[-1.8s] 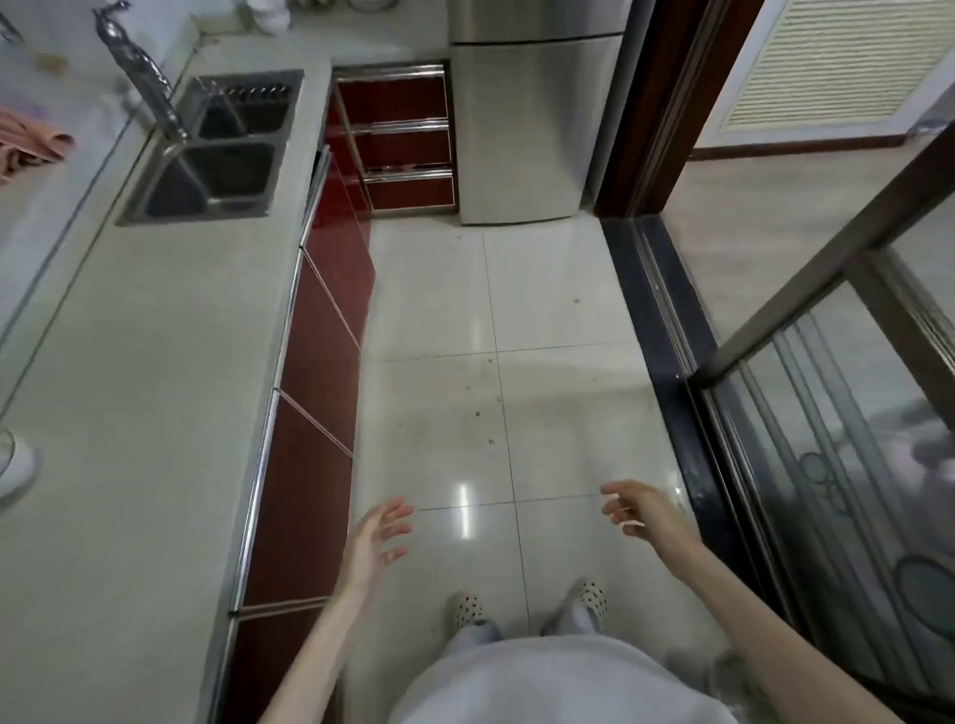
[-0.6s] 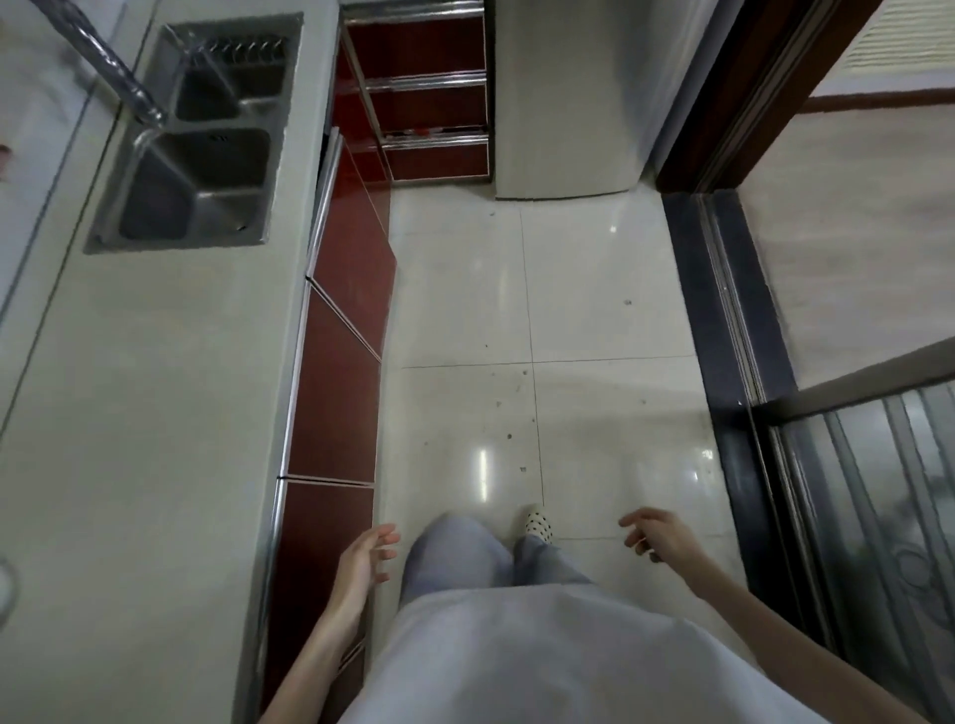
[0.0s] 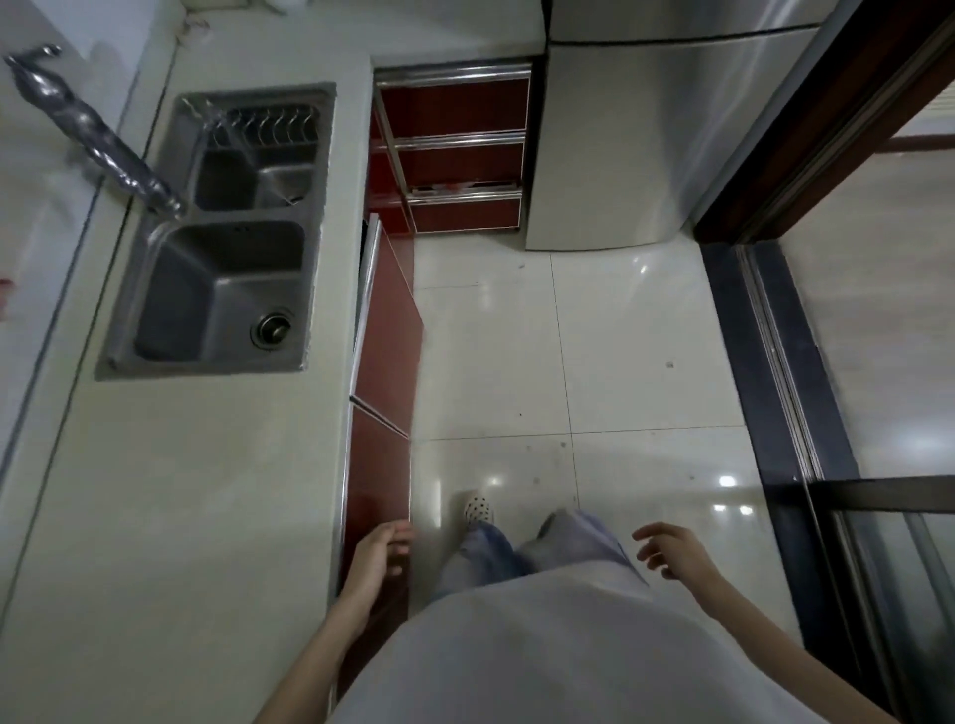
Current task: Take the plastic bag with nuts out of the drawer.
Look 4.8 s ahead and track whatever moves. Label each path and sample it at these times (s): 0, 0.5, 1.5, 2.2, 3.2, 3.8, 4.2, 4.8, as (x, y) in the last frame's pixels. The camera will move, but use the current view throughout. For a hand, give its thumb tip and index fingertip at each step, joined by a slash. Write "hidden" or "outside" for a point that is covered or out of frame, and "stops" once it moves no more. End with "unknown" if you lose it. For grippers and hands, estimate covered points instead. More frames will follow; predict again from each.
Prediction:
clear plastic bag of nuts: hidden hidden hidden (439, 124) (439, 124) (439, 124) (439, 124) (432, 145)
left hand: (391, 532)/(412, 529) (391, 362)/(404, 367) (410, 176)/(415, 174) (438, 181)/(442, 189) (443, 197)/(445, 190) (447, 210)/(443, 195) (444, 229)/(442, 213) (437, 220)/(439, 214)
right hand: (659, 549)/(636, 547) (639, 454)/(617, 453) (571, 194)/(554, 201) (492, 176)/(483, 181) (483, 194)/(480, 187) (485, 204)/(482, 194) (485, 217)/(481, 212) (453, 214)/(447, 213)

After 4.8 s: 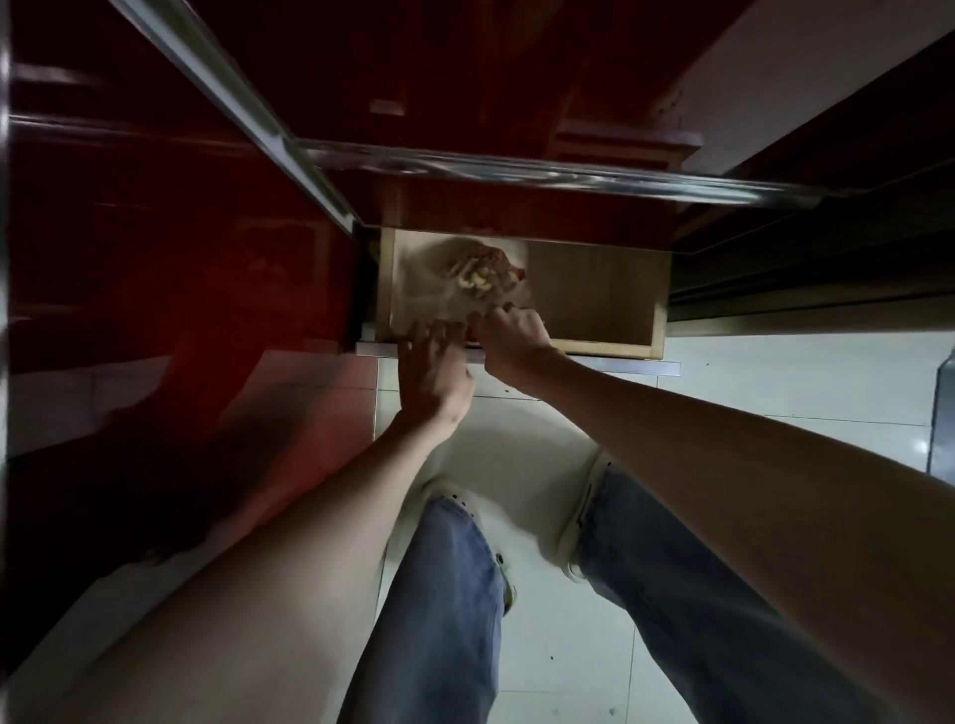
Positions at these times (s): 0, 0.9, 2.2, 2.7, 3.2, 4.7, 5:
left hand: (448, 359)/(455, 325) outside outside outside outside unknown
right hand: (495, 339)/(476, 317) outside unknown

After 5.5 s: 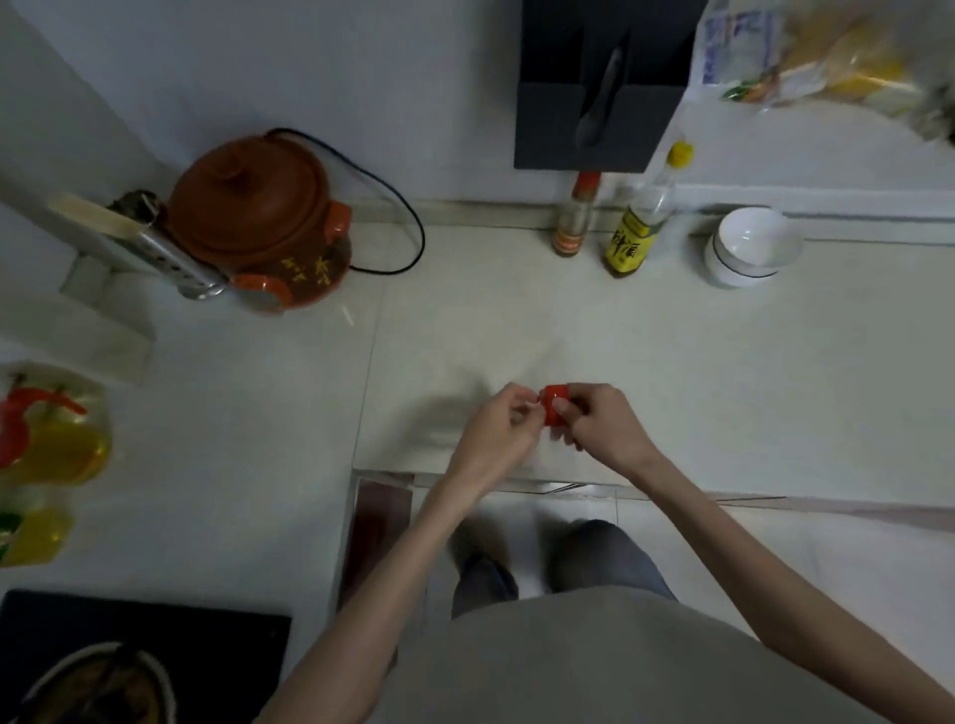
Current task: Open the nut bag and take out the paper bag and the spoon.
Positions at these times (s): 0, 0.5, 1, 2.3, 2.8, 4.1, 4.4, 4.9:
clear plastic bag of nuts: (552, 418) (571, 412) (582, 354) (592, 267) (580, 328) (603, 337) (604, 344) (610, 340)
left hand: (543, 407)/(545, 404) (578, 377)/(571, 346) (601, 296)/(586, 305) (541, 235)/(546, 254) (547, 292)/(551, 266) (584, 304)/(588, 310) (593, 310)/(597, 309) (526, 357)/(532, 354)
right hand: (557, 402)/(545, 414) (558, 350)/(564, 373) (580, 294)/(593, 316) (676, 213)/(698, 236) (643, 288)/(663, 304) (663, 301)/(684, 316) (653, 306)/(670, 325) (665, 314)/(684, 326)

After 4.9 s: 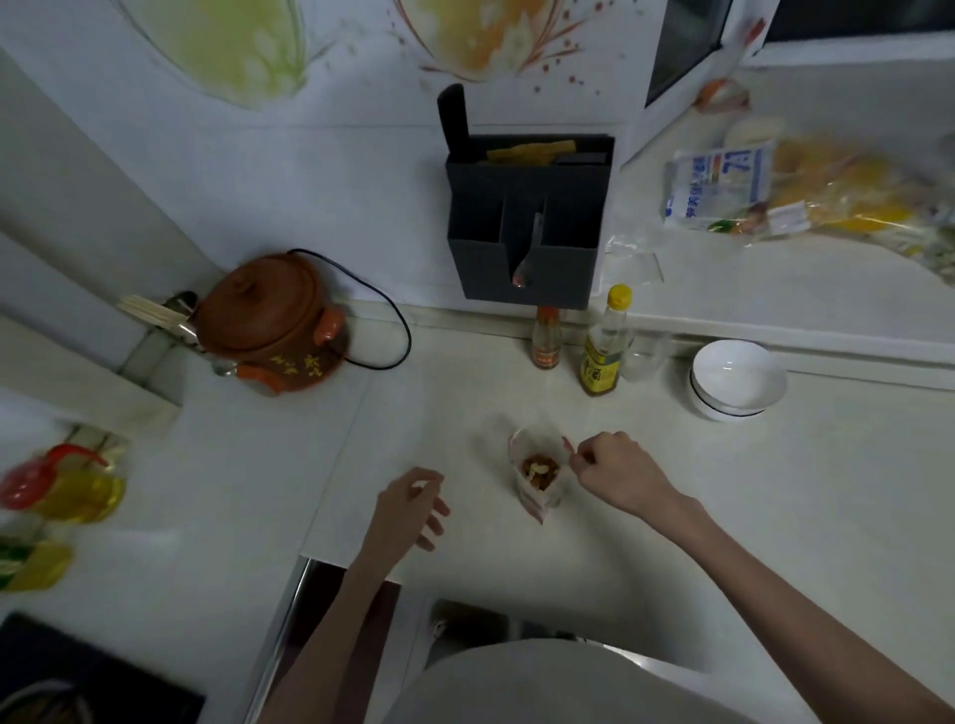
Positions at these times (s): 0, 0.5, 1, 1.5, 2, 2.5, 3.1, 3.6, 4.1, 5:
small brown paper bag: (530, 152) (530, 152) (530, 152) (548, 154) (537, 159) (548, 93) (513, 277) (505, 327) (513, 332) (524, 350)
left hand: (437, 483)/(446, 480) (443, 417)/(461, 409) (500, 197)/(517, 175) (520, 190)/(526, 169) (520, 182)/(530, 171) (507, 71)/(529, 57) (478, 272)/(482, 251) (486, 317)/(506, 312) (498, 331)/(519, 316) (521, 330)/(507, 352)
right hand: (576, 460)/(588, 478) (559, 400)/(555, 410) (538, 340)/(527, 338) (537, 329)/(512, 322) (534, 314)/(516, 312) (539, 311)/(519, 311) (514, 287)/(497, 299) (490, 305)/(495, 354) (496, 307)/(502, 359) (524, 329)/(519, 361)

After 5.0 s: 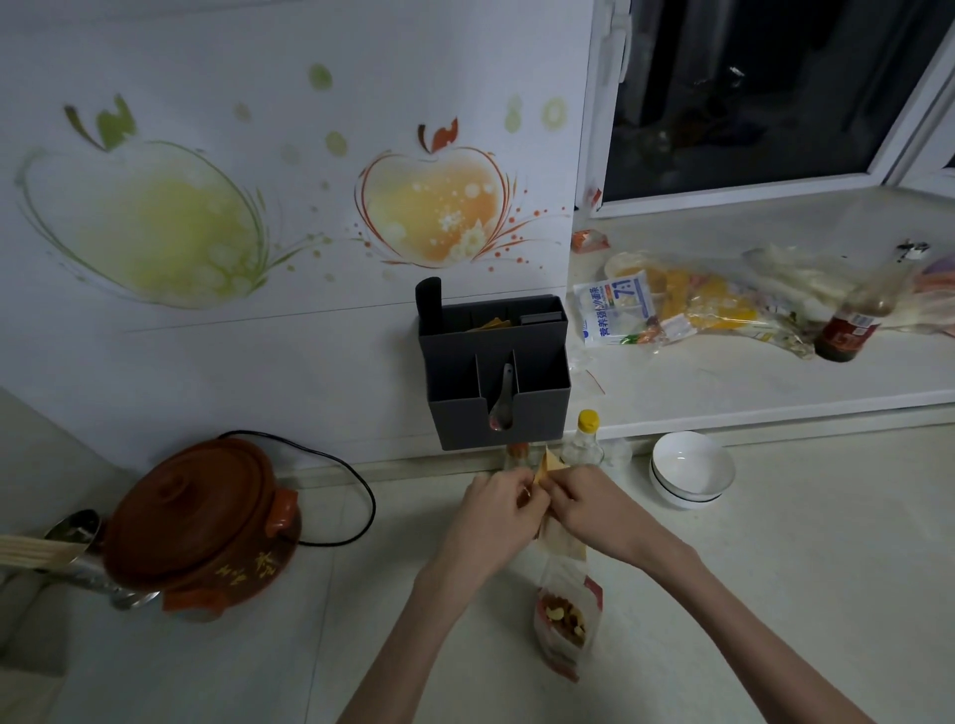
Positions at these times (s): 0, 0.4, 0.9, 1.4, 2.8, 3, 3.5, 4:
small brown paper bag: (551, 503) (546, 497) (544, 511) (555, 502) (443, 497) (417, 487) (378, 499) (388, 502)
left hand: (542, 483)/(539, 511) (550, 479)/(561, 506) (548, 509)/(556, 534) (553, 495)/(553, 471) (476, 524)/(458, 463) (440, 492)/(435, 472) (411, 498)/(401, 474) (422, 505)/(413, 480)
right hand: (541, 480)/(548, 515) (545, 472)/(559, 510) (551, 503)/(561, 529) (553, 494)/(568, 522) (463, 475)/(471, 507) (492, 431)/(501, 449) (498, 380)/(499, 383) (506, 412)/(507, 396)

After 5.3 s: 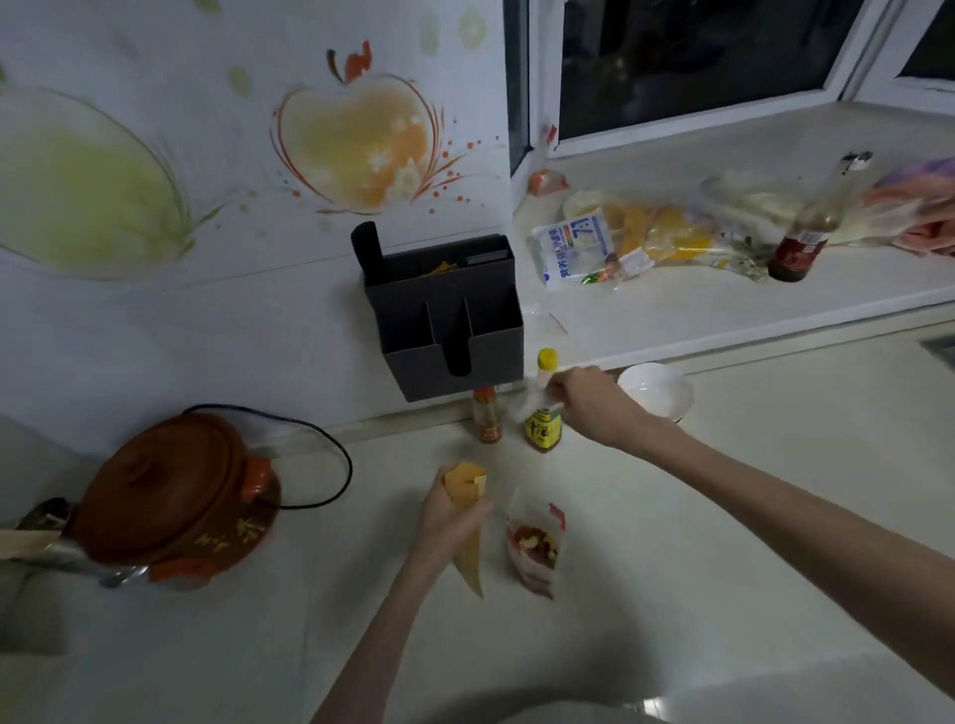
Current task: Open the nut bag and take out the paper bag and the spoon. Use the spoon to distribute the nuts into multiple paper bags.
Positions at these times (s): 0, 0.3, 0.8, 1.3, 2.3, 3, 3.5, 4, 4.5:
clear plastic bag of nuts: (536, 545) (536, 545) (561, 553) (560, 534) (558, 548) (563, 553) (561, 553) (552, 543) (555, 543)
small brown paper bag: (467, 511) (488, 539) (540, 541) (530, 542) (516, 554) (517, 549) (508, 549) (502, 540) (507, 541)
metal spoon: (534, 400) (545, 475) hidden hidden hidden (562, 538) (570, 538) (590, 534) (652, 531)
left hand: (494, 502)/(479, 481) (519, 526)/(499, 509) (574, 521)/(565, 506) (554, 545)/(546, 522) (531, 538)/(531, 543) (531, 543)/(532, 540) (522, 539)/(521, 535) (515, 529)/(513, 525) (522, 532)/(517, 519)
right hand: (568, 399)/(554, 400) (576, 471)/(578, 486) (576, 506)/(567, 507) (571, 505)/(573, 499) (581, 540)/(588, 539) (581, 532)/(579, 533) (589, 527)/(577, 532) (635, 534)/(616, 534) (689, 532)/(671, 533)

